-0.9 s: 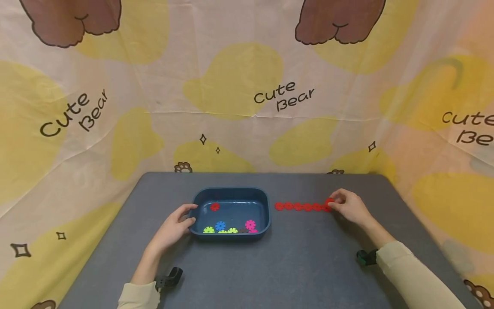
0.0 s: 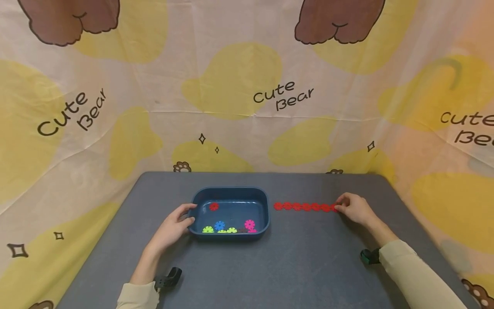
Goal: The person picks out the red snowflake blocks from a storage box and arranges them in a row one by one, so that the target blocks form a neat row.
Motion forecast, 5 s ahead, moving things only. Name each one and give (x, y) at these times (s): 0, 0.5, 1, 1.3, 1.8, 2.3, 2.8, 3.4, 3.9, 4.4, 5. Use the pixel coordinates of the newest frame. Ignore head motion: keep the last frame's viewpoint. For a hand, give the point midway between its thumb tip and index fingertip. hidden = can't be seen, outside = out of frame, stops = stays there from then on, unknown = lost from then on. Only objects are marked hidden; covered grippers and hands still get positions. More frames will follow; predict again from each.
right hand: (334, 206) (325, 199) (301, 195) (286, 194) (263, 195) (240, 197) (223, 199) (209, 203) (208, 207) (208, 212) (211, 217)

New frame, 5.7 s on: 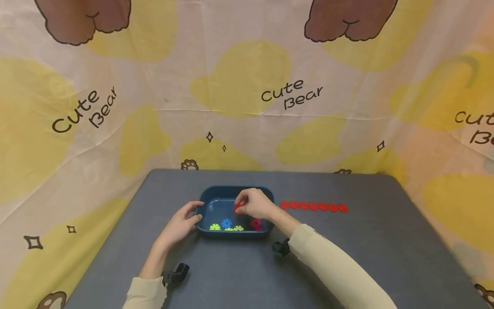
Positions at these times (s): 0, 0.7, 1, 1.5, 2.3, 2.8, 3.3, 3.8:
red snowflake block: (239, 208) (267, 201) (286, 203) (320, 201) (351, 205) (354, 208) stops
right hand: (233, 209) (261, 201) (280, 202) (314, 201) (347, 201) (350, 206) (350, 206) unknown

